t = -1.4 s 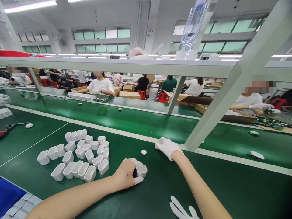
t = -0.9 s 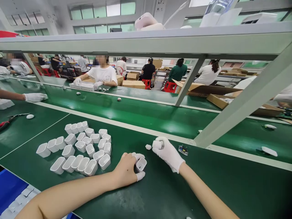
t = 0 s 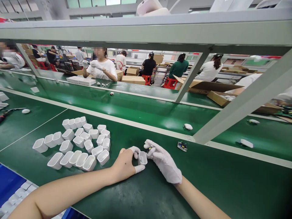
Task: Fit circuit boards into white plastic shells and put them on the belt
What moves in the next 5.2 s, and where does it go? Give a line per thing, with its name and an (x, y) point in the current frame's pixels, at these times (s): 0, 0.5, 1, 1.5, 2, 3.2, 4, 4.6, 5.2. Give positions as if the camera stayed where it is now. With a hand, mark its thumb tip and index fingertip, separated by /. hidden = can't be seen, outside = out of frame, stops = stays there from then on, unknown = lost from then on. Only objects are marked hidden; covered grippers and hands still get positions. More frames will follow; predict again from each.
white plastic shell: (143, 158) (142, 157) (141, 157) (141, 156) (142, 157) (136, 159) (139, 160) stops
circuit board with white cap: (150, 150) (149, 149) (147, 153) (152, 150) (150, 155) (145, 151) (142, 158) stops
left hand: (142, 166)/(140, 158) (141, 165)/(139, 155) (141, 166)/(141, 154) (139, 162)/(142, 151) (141, 164)/(143, 153) (140, 165)/(140, 154) (144, 167)/(141, 159) (144, 167)/(141, 161) (145, 168)/(144, 159)
right hand: (152, 152)/(147, 141) (151, 150)/(149, 144) (151, 156)/(146, 143) (156, 144)/(147, 142) (145, 160)/(144, 148) (147, 153)/(145, 142) (144, 162)/(141, 149) (144, 162)/(139, 152) (146, 161)/(142, 149)

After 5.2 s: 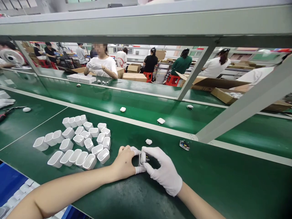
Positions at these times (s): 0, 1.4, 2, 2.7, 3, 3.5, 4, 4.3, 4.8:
white plastic shell: (141, 159) (141, 159) (142, 158) (142, 158) (142, 159) (142, 160) (143, 162) (145, 164) (142, 159)
left hand: (146, 167)/(145, 158) (144, 166)/(145, 157) (143, 167)/(146, 155) (144, 167)/(145, 156) (143, 167)/(146, 155) (144, 165)/(145, 155) (143, 167)/(148, 156) (145, 169)/(154, 154) (143, 167)/(147, 159)
right hand: (147, 160)/(143, 148) (146, 163)/(140, 154) (144, 162)/(141, 152) (149, 164)/(143, 166) (145, 163)/(144, 169) (143, 155)/(137, 155) (139, 156)/(138, 156) (143, 156)/(143, 159) (146, 169)/(143, 158)

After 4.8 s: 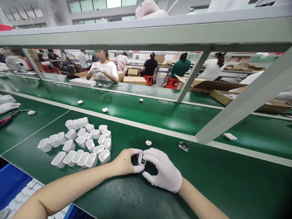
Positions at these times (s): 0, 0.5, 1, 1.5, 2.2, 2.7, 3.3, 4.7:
white plastic shell: (141, 159) (143, 167) (143, 168) (141, 166) (143, 157) (143, 162) (148, 157) (145, 160)
left hand: (143, 167)/(146, 159) (142, 173)/(149, 166) (143, 173)/(149, 166) (144, 174)/(149, 165) (147, 168)/(147, 150) (147, 172)/(148, 155) (147, 168)/(146, 152) (146, 169)/(144, 155)
right hand: (146, 169)/(142, 157) (144, 168)/(142, 165) (142, 167)/(142, 165) (143, 166)/(141, 166) (145, 159)/(146, 151) (145, 163)/(140, 162) (148, 152)/(148, 156) (145, 153)/(144, 164)

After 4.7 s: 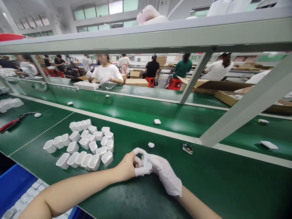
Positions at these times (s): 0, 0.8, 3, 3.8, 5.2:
white plastic shell: (147, 162) (147, 154) (150, 167) (113, 116) (113, 116)
white plastic shell: (110, 145) (110, 145) (110, 145) (110, 145) (131, 164)
white plastic shell: (104, 141) (104, 141) (104, 141) (104, 141) (127, 146)
left hand: (148, 172)/(146, 157) (144, 160)/(143, 150) (146, 179)/(148, 174) (145, 170)/(148, 164) (123, 156)/(127, 156)
right hand: (147, 155)/(146, 167) (148, 155)/(142, 163) (148, 169)/(149, 159) unknown

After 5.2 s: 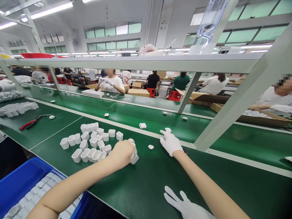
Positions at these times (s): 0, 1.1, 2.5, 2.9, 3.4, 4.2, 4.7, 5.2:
circuit board with white cap: hidden hidden (154, 166) (153, 170) (153, 169) (159, 163) stops
white plastic shell: (134, 158) (148, 161) hidden hidden hidden (149, 164) (150, 165) (149, 168)
white plastic shell: (131, 144) (148, 151) (148, 149) stops
circuit board with white cap: (168, 130) (163, 133) (160, 151) stops
left hand: (128, 151)/(132, 152) (146, 166)/(148, 155) (153, 173)/(154, 154) (154, 179)/(154, 161) (156, 180)/(156, 162) (150, 172)/(154, 151) (149, 172)/(155, 159) (152, 178)/(153, 158)
right hand: (163, 136)/(162, 131) (160, 132)/(161, 130) (158, 165)/(147, 153) (158, 164)/(146, 160) (156, 163)/(148, 168) (164, 157)/(156, 153) (161, 157)/(159, 152) (158, 159)/(156, 155)

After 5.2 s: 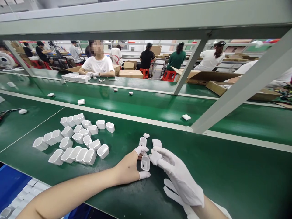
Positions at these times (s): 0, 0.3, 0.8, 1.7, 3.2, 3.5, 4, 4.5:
circuit board with white cap: (155, 158) (156, 158) (155, 157) (148, 163) (150, 166) stops
left hand: (149, 175)/(149, 152) (145, 172)/(149, 154) (147, 173)/(150, 155) (147, 173)/(149, 159) (149, 178)/(148, 162) (149, 179)/(148, 164) (152, 181)/(148, 163) (150, 179)/(147, 163)
right hand: (156, 156)/(153, 148) (156, 155)/(153, 149) (154, 155)/(153, 149) (150, 166)/(146, 157) (154, 170)/(150, 160) (154, 170)/(150, 159) (153, 168)/(150, 158) (152, 169)/(148, 158)

